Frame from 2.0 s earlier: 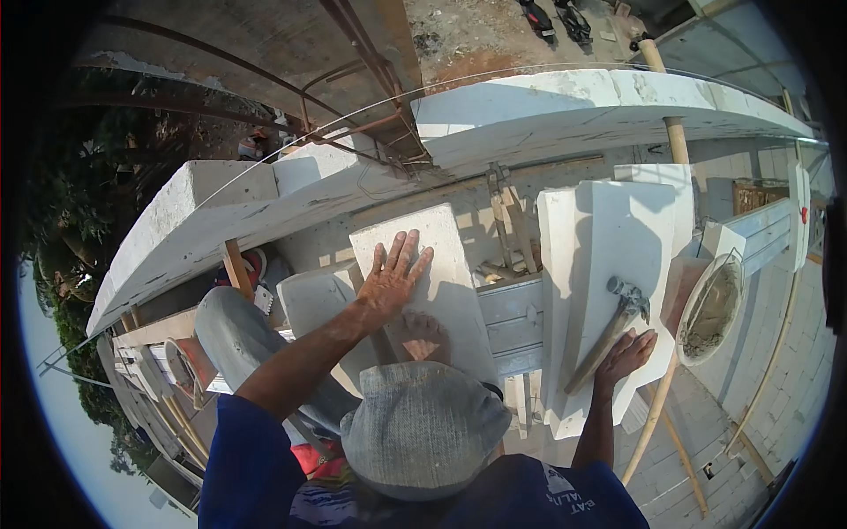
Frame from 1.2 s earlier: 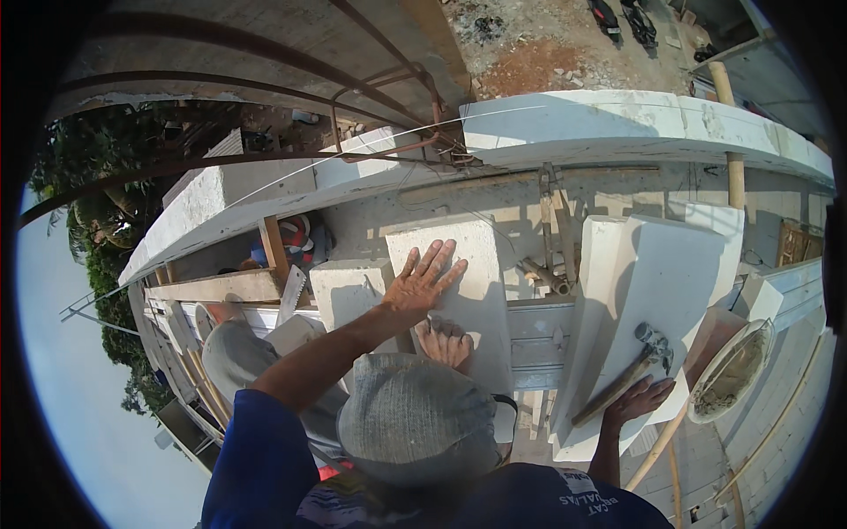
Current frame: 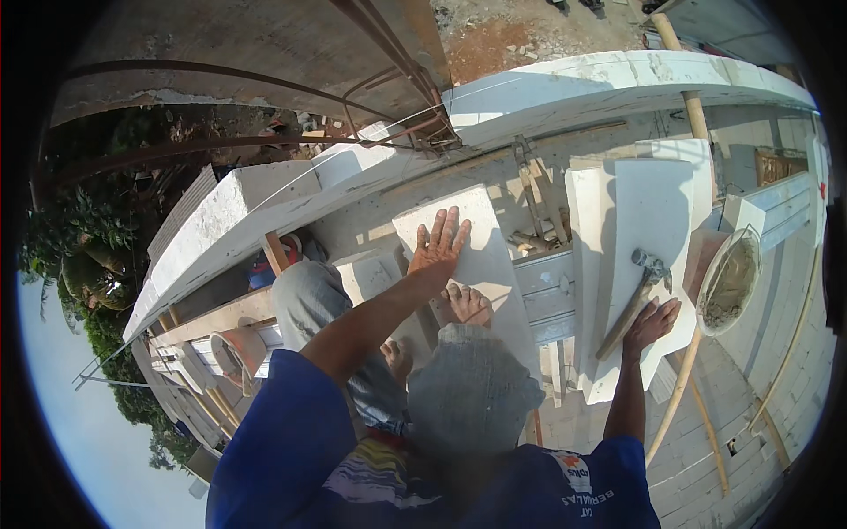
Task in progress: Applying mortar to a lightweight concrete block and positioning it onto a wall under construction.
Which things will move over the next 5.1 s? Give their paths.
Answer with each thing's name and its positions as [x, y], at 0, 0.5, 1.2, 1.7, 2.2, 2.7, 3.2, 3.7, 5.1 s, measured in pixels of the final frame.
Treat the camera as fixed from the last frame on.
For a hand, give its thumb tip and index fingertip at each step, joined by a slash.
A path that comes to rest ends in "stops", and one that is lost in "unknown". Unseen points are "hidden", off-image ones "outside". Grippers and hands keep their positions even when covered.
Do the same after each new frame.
right hand: [655, 291]/[677, 287] [654, 287]/[674, 285] [651, 287]/[673, 285] [651, 285]/[673, 284] [651, 288]/[672, 286] [653, 285]/[675, 285] [650, 290]/[672, 288] [653, 289]/[674, 285] [627, 260]/[651, 244]

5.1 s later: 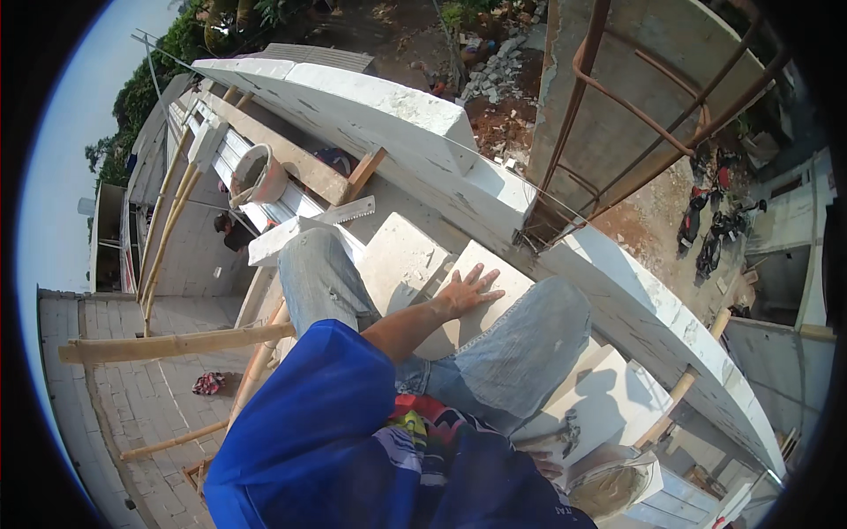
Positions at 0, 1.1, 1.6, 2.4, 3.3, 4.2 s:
left hand: [468, 298]/[502, 289] [445, 281]/[468, 278] [553, 318]/[547, 302] [577, 442]/[609, 422] [573, 441]/[618, 419] [573, 444]/[615, 417]
right hand: [551, 428]/[574, 434] [531, 442]/[545, 462] [538, 438]/[551, 457] [534, 444]/[550, 462] [506, 487]/[519, 494] [595, 500]/[593, 505]

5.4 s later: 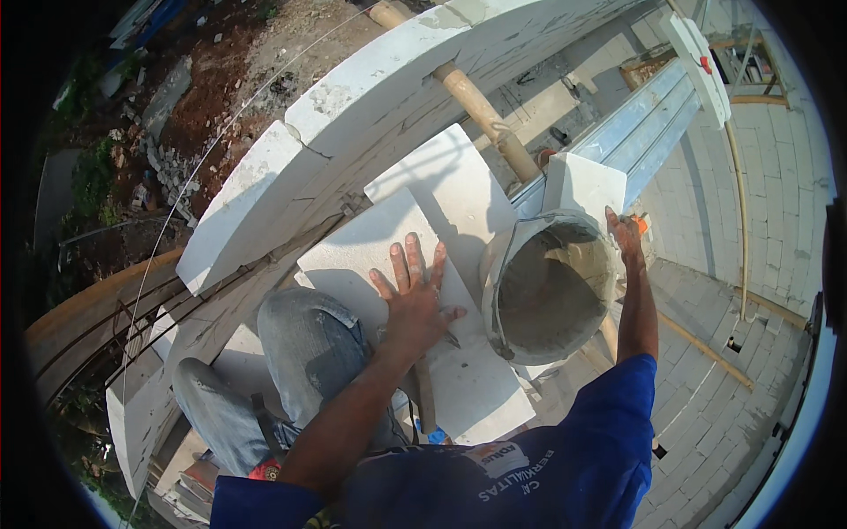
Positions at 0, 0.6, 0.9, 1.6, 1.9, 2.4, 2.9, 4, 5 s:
short white concrete block: [585, 189] [587, 188] [592, 191] [602, 185] [611, 179] [713, 193] [490, 337] [192, 392] [225, 440]
left hand: [459, 309]/[439, 244] [462, 307]/[445, 242] [471, 305]/[454, 239] [474, 305]/[455, 236] [475, 303]/[454, 234] [484, 287]/[465, 227] [482, 292]/[473, 254] [194, 442]/[200, 425] [158, 513]/[149, 499]
right hand: [606, 207]/[611, 216] [603, 236]/[599, 240] [611, 239]/[605, 243] [630, 217]/[620, 222] [626, 187]/[648, 183] [743, 196]/[764, 186] [668, 463]/[804, 215] [215, 404]/[148, 369] [237, 447]/[204, 436]

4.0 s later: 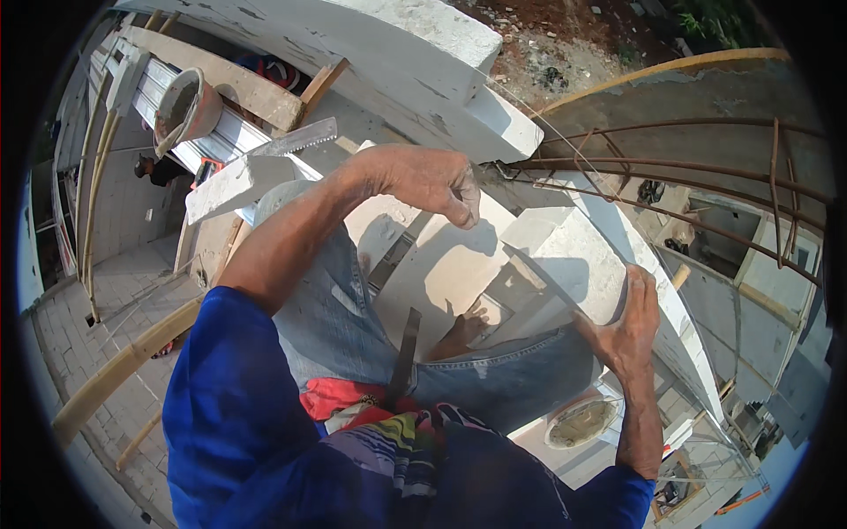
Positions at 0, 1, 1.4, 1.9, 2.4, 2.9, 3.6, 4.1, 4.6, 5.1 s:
short white concrete block: [566, 264] [360, 202] [359, 210] [360, 214] [364, 215] [356, 215] [350, 205] [347, 212] [359, 220] [363, 220]
left hand: [461, 225]/[461, 217] [201, 97]/[225, 62] [187, 109]/[211, 75] [233, 79]/[243, 63] [225, 84]/[236, 67] [229, 81]/[237, 64] [163, 198]/[164, 190] [282, 137]/[280, 120] [309, 128]/[316, 108] [313, 135]/[320, 113]
right hand: [582, 312]/[629, 262] [373, 229]/[382, 179] [367, 238]/[374, 188] [366, 232]/[372, 191] [363, 224]/[366, 190] [365, 224]/[366, 190] [364, 237]/[374, 181] [367, 245]/[377, 186] [364, 248]/[375, 190] [367, 254]/[380, 193]

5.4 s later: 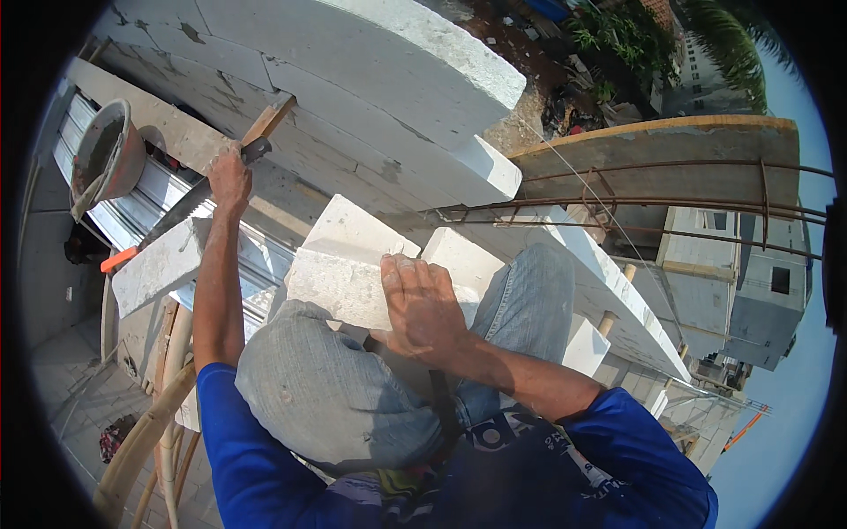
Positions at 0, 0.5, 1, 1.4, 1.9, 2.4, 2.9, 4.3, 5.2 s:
short white concrete block: [368, 292] [364, 287] [358, 282] [362, 290] [354, 281] [353, 274] [328, 266] [430, 193] [471, 196]
hand saw with orange handle: [183, 209] [176, 87] [119, 81] [88, 264] [226, 196] [283, 217] [268, 277] hidden hidden
left hand: [241, 158]/[240, 146] [177, 47]/[177, 37] unknown
right hand: [377, 330]/[388, 256] [378, 317]/[386, 251] [378, 316]/[392, 247] [371, 316]/[385, 253] [373, 316]/[384, 248] [381, 313]/[388, 245] [382, 306]/[391, 250] [438, 263]/[490, 169] [508, 262]/[510, 194]

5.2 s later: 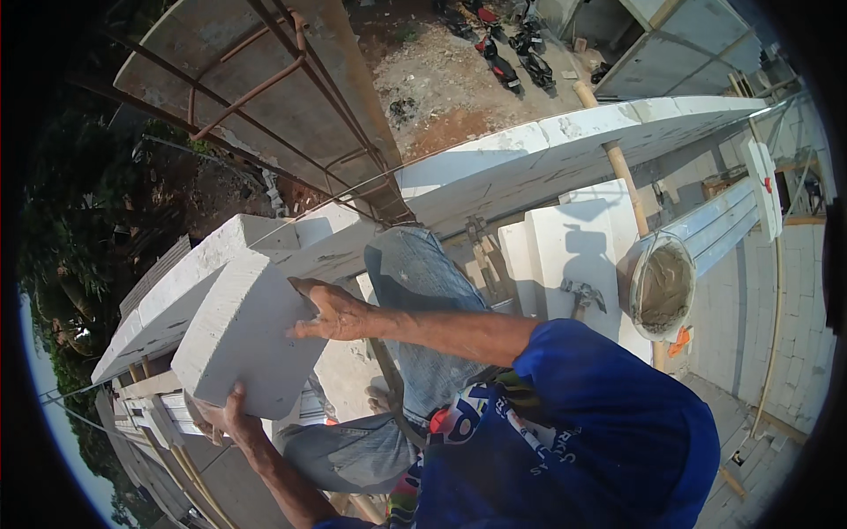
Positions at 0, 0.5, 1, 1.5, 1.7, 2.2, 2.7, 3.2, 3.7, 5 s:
short white concrete block: [249, 337] [294, 333] [279, 334] [203, 404] [189, 443] [267, 502] [315, 505] [342, 514] [360, 519] outside
pinkish mortar bucket with trowel: [208, 408] [208, 408] [208, 408] [208, 408] [208, 408] [208, 408] [208, 408] [208, 408] [219, 405] [249, 388]
left hand: [232, 383]/[205, 361] [277, 357]/[237, 332] [278, 361]/[232, 336] [208, 420]/[192, 434] [191, 464]/[189, 476] [279, 515]/outside [332, 519]/outside [355, 526]/outside outside outside
right hand: [293, 337]/[284, 286] [416, 300]/[420, 248] [500, 261]/[496, 232] [352, 270]/[339, 246] [280, 311]/[264, 293] [227, 363]/[219, 351] [214, 396]/[220, 381] [213, 396]/[219, 386] [209, 381]/[218, 378] [258, 344]/[253, 336]

